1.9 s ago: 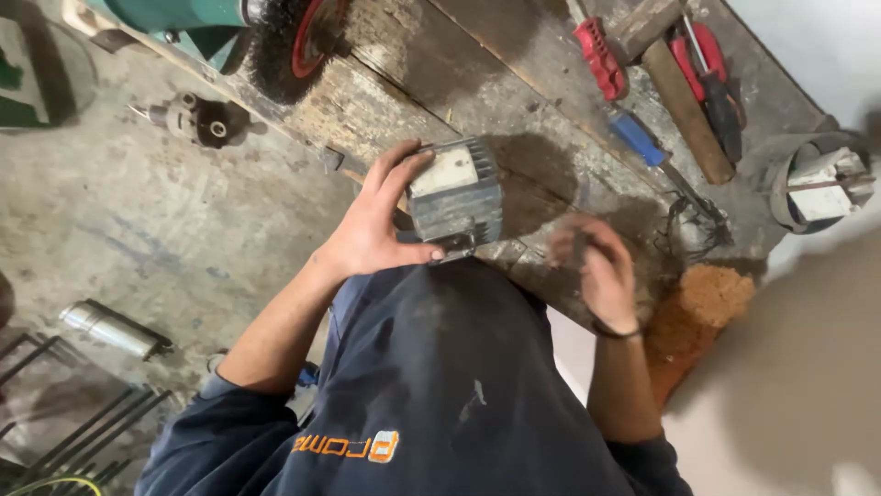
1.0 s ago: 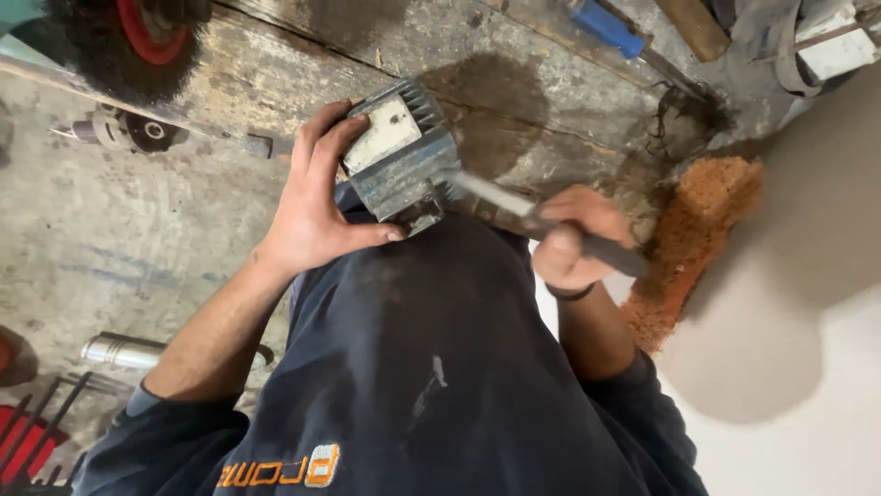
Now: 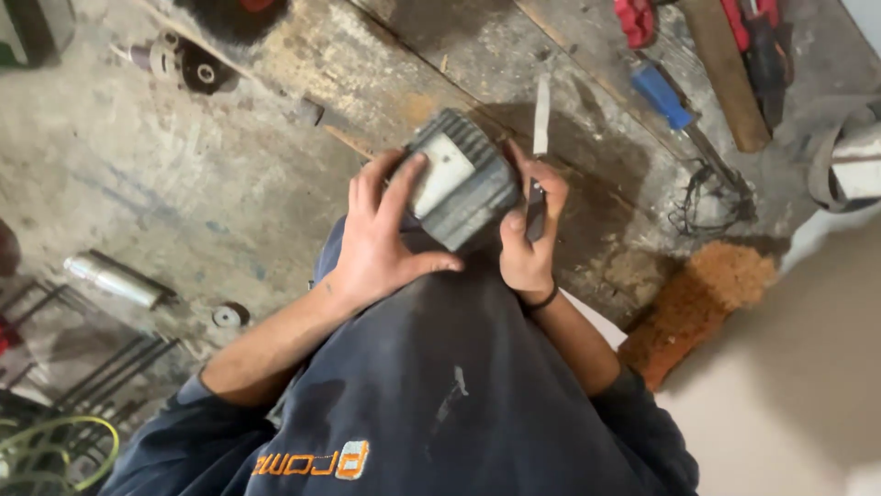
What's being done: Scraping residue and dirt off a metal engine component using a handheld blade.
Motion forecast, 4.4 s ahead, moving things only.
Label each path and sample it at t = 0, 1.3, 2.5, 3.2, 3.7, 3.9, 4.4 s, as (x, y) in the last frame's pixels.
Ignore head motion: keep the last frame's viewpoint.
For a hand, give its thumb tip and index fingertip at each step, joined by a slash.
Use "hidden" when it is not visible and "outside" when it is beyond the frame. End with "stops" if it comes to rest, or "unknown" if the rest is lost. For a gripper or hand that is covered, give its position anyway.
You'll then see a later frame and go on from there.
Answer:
gray finned metal motor housing with white plate: (458, 180) (498, 237) (510, 238) (503, 235) (510, 240) (508, 236) (493, 239)
knife with dark handle: (538, 165) (555, 226) (573, 232) (636, 268) (614, 266) (606, 258) (595, 236)
left hand: (459, 270)/(416, 160) (466, 278)/(523, 190) (470, 270)/(531, 183) (464, 272)/(511, 172) (468, 274)/(513, 177) (469, 271)/(512, 172) (461, 276)/(502, 173)
right hand: (514, 215)/(532, 175) (496, 289)/(525, 268) (479, 273)/(534, 244) (512, 319)/(595, 276) (507, 295)/(580, 272) (510, 289)/(577, 269) (494, 295)/(546, 254)

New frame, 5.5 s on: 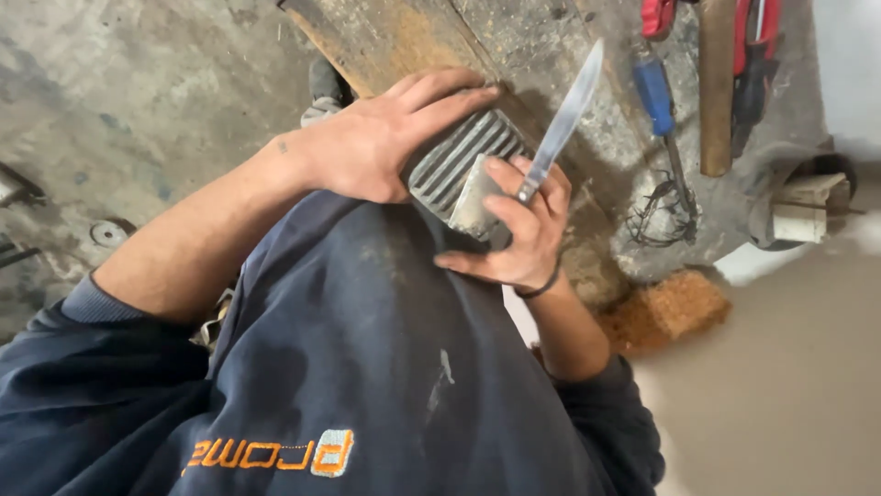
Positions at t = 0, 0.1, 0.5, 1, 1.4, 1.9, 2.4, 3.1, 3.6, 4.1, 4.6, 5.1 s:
gray finned metal motor housing with white plate: (465, 171) (468, 170) (462, 162) (457, 173) (447, 190) (454, 192) (451, 182) (449, 200) (468, 195) (494, 195) (508, 196) (507, 192)
knife with dark handle: (537, 174) (541, 167) (516, 173) (496, 184) (469, 199) (442, 240) (557, 172) (500, 164) (543, 167) (576, 165) (608, 273) (534, 320)
left hand: (412, 189)/(493, 88) (416, 189)/(492, 86) (415, 183)/(491, 102) (399, 189)/(490, 120) (396, 196)/(488, 137) (413, 212)/(492, 147) (403, 196)/(476, 112) (389, 190)/(484, 140) (431, 200)/(507, 127) (434, 236)/(534, 128) (440, 231)/(538, 123) (441, 239)/(536, 119)
right hand: (431, 253)/(485, 199) (423, 222)/(488, 183) (443, 227)/(484, 194) (450, 240)/(471, 212) (457, 255)/(464, 239) (484, 250)/(477, 263) (478, 249)/(528, 200) (502, 217)/(498, 202) (500, 241)/(523, 208) (504, 245)/(540, 198) (586, 301)/(598, 282) (509, 358)/(530, 332)

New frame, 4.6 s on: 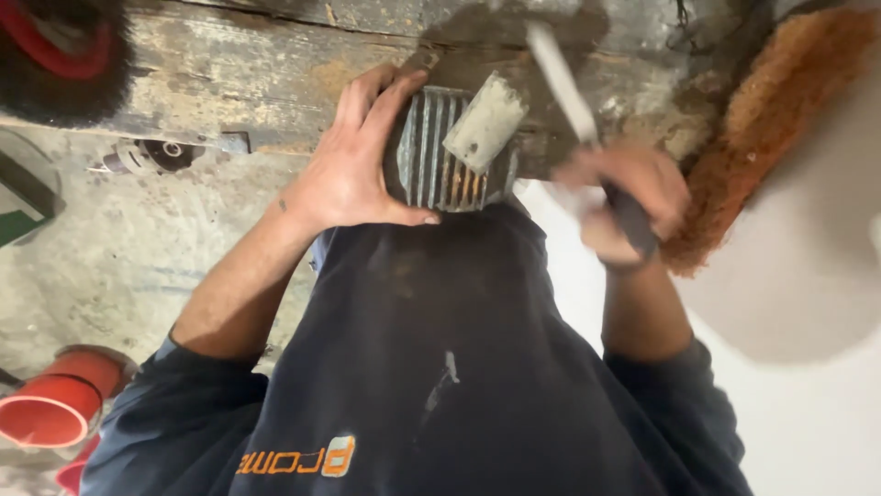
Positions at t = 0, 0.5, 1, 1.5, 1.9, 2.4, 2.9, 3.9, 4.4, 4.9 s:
gray finned metal motor housing with white plate: (454, 149) (447, 148) (463, 158) (469, 151) (472, 132) (466, 122) (468, 122) (474, 132) (473, 135) (480, 139)
knife with dark handle: (591, 142) (507, 248) (522, 267) (570, 258) (578, 231) (565, 197) (567, 197) (524, 190) (585, 240) (579, 238)
left hand: (429, 219)/(416, 74) (434, 225)/(410, 73) (471, 233)/(403, 99) (468, 220)/(401, 108) (477, 202)/(396, 99) (481, 182)/(396, 89) (481, 189)/(398, 91) (479, 202)/(405, 94) (475, 204)/(406, 93) (472, 211)/(413, 92)
right hand: (588, 186)/(587, 158) (504, 298)/(510, 262) (517, 307)/(514, 287) (583, 299)/(571, 292) (588, 265)/(581, 256) (573, 223)/(565, 213) (586, 233)/(576, 218) (543, 232)/(538, 219) (600, 283)/(619, 254) (582, 264)/(593, 246)

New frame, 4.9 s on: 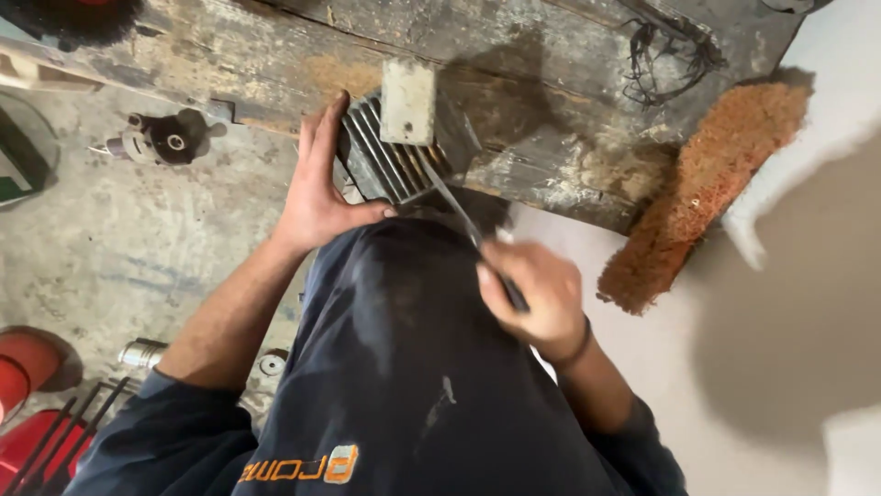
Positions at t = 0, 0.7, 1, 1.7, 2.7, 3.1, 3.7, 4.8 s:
knife with dark handle: (479, 242) (478, 258) (475, 245) (514, 223) (476, 219) (485, 219) (482, 221) (511, 226)
left hand: (394, 214)/(337, 99) (397, 210)/(337, 94) (397, 210)/(334, 96) (395, 210)/(346, 87) (393, 217)/(353, 98) (391, 214)/(356, 96) (390, 215)/(358, 93) (396, 209)/(352, 91)
right hand: (482, 268)/(489, 249) (486, 296)/(473, 273) (481, 288)/(487, 272) (547, 240)/(560, 237) (479, 228)/(505, 231) (493, 226)/(516, 233) (491, 229)/(513, 240) (513, 229)/(541, 241)

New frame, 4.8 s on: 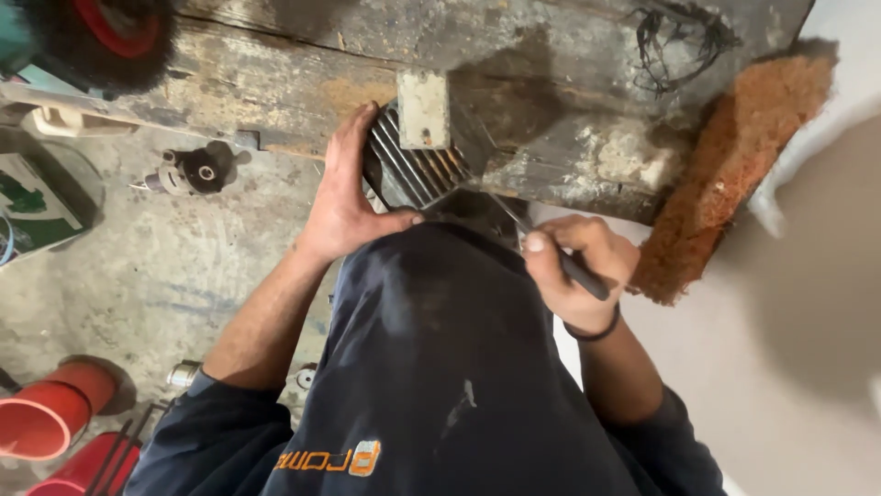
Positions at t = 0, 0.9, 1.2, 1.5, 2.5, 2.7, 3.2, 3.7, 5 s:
knife with dark handle: (530, 230) (515, 223) (517, 201) (519, 193) (520, 219) (510, 239) (525, 214) (535, 234) (496, 220)
left hand: (416, 220)/(368, 110) (422, 217)/(373, 106) (424, 217)/(378, 106) (425, 221)/(380, 110) (421, 221)/(374, 112) (421, 222)/(374, 113) (436, 224)/(383, 116) (435, 222)/(378, 117) (427, 221)/(381, 112)
right hand: (531, 233)/(561, 243) (513, 237)/(533, 240) (517, 210)/(539, 222) (524, 198)/(547, 209) (524, 234)/(551, 239) (510, 257)/(531, 261) (534, 226)/(563, 232) (549, 253)/(574, 247) (499, 240)/(528, 235)

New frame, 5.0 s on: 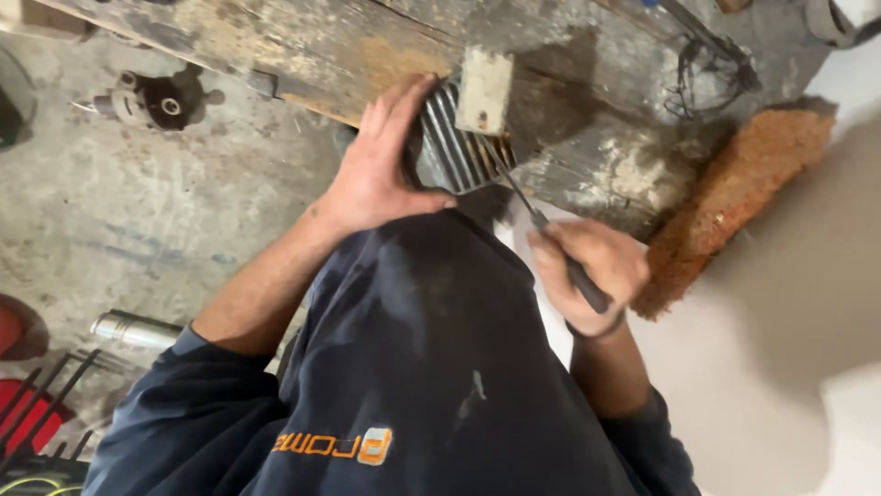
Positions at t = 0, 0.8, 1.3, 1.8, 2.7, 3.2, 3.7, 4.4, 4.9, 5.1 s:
gray finned metal motor housing with white plate: (464, 136) (466, 135) (468, 135) (469, 132) (467, 126) (468, 126) (470, 126) (475, 127) (476, 128) (482, 132)
knife with dark handle: (535, 216) (544, 252) (555, 259) (536, 255) (555, 225) (558, 246) (553, 237) (544, 250) (531, 233) (520, 239)
left hand: (445, 203)/(427, 78) (447, 200)/(430, 77) (449, 201)/(433, 75) (451, 201)/(432, 74) (453, 196)/(430, 71) (456, 195)/(429, 70) stops
right hand: (537, 237)/(564, 237) (529, 280)/(557, 266) (540, 287)/(568, 283) (530, 266)/(552, 275) (565, 239)/(583, 247) (578, 276)/(597, 272) (571, 252)/(585, 253) (554, 270)/(563, 267) (529, 257)/(542, 244) (529, 256)/(543, 249)

